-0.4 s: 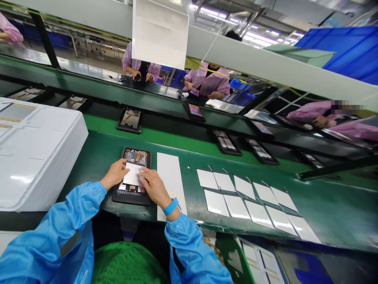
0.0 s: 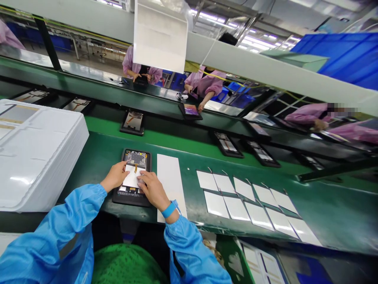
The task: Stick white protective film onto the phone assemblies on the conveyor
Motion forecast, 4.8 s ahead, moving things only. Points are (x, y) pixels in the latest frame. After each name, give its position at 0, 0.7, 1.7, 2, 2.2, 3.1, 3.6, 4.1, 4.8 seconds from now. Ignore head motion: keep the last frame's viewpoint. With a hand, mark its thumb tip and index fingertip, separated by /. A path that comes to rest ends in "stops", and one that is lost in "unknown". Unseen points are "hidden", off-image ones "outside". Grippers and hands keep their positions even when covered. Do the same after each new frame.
black tablet assembly: (134, 177) (134, 177) (171, 142) (190, 134) stops
black tablet assembly: (133, 121) (133, 121) (133, 121) (147, 126) (146, 127) (130, 178) (135, 181) stops
flat white battery: (134, 176) (133, 177) (172, 142) (190, 134) stops
left hand: (128, 172)/(130, 168) (127, 172)/(127, 169) (160, 139)/(155, 134) (162, 122)/(158, 120) (151, 121)/(141, 122) (129, 176)/(120, 165) (157, 193)/(161, 190) (156, 192)/(159, 189) (122, 177)/(130, 172)
right hand: (141, 184)/(137, 178) (141, 184)/(137, 179) (184, 181)/(183, 175) unknown

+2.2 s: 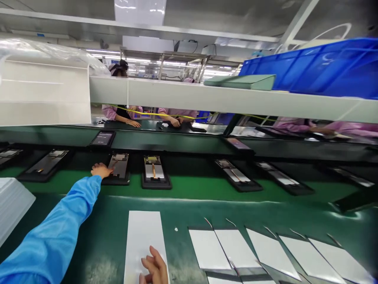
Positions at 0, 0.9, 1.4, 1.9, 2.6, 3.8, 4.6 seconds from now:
black tablet assembly: (118, 168) outside stops
left hand: (116, 163)/(107, 165) (62, 272)/(60, 246) outside outside (45, 282)/(65, 265) outside/(73, 275) (61, 274)/(72, 266)

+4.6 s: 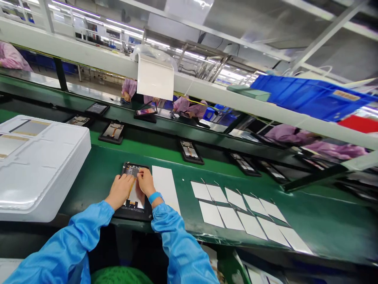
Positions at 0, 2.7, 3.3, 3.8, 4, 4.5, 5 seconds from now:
flat white battery: hidden (92, 177) (151, 217) (157, 228) (159, 233) (157, 228) (178, 255)
left hand: (131, 184)/(134, 183) (83, 175)/(87, 172) (150, 204)/(149, 200) (164, 218)/(164, 212) (162, 217)/(164, 217) (160, 208)/(163, 204) (169, 217)/(183, 229)
right hand: (140, 175)/(138, 172) (159, 227)/(157, 215) (173, 237)/(164, 230) (177, 233)/(174, 239) (205, 224)/(200, 222) (167, 251)/(158, 245) (212, 249)/(209, 248)

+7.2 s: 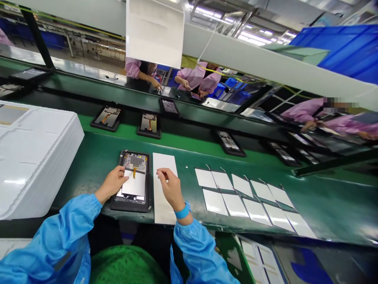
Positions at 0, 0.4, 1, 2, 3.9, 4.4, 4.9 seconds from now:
black tablet assembly: (149, 124) (149, 124) (149, 124) (149, 124) hidden (127, 185) (128, 187)
flat white battery: (133, 183) (133, 182) (133, 182) (132, 183) (215, 138) stops
right hand: (160, 172)/(157, 172) (157, 176)/(154, 176) (142, 188)/(136, 184) (141, 187)/(135, 184) (197, 202)/(193, 193) (181, 202)/(176, 197) (160, 186)/(157, 183)

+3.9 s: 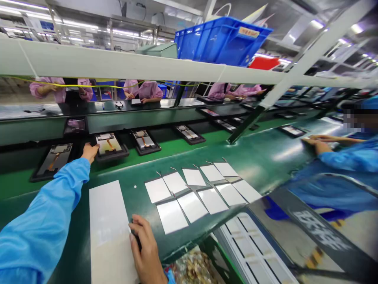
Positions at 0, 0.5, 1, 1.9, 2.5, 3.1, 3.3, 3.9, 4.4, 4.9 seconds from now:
right hand: (136, 236)/(130, 226) (116, 250)/(110, 244) (97, 233)/(93, 230) (97, 236)/(91, 234) (95, 240)/(89, 233) (57, 239)/(62, 237) (43, 237)/(43, 239) (51, 228)/(48, 232) (47, 229)/(46, 230) (78, 266)/(81, 252)

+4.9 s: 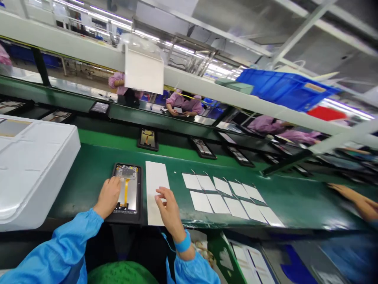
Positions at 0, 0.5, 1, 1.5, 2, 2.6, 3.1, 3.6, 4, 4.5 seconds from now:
flat white battery: (192, 181) (192, 181) (190, 178) (124, 202) (105, 207) (121, 195) (123, 192) stops
left hand: (118, 187)/(122, 184) (122, 184)/(121, 184) (107, 188)/(112, 178) (119, 196)/(115, 183) (103, 199)/(98, 190) (120, 189)/(119, 177) (119, 187)/(117, 178) (119, 185)/(118, 175) stops
right hand: (158, 196)/(155, 191) (196, 193)/(195, 190) (187, 176)/(187, 171) (136, 198)/(141, 179) (132, 189)/(129, 193) (142, 181)/(140, 182) (142, 186)/(139, 187) (139, 189)/(136, 190) (135, 195)/(130, 193) (134, 196)/(130, 192)

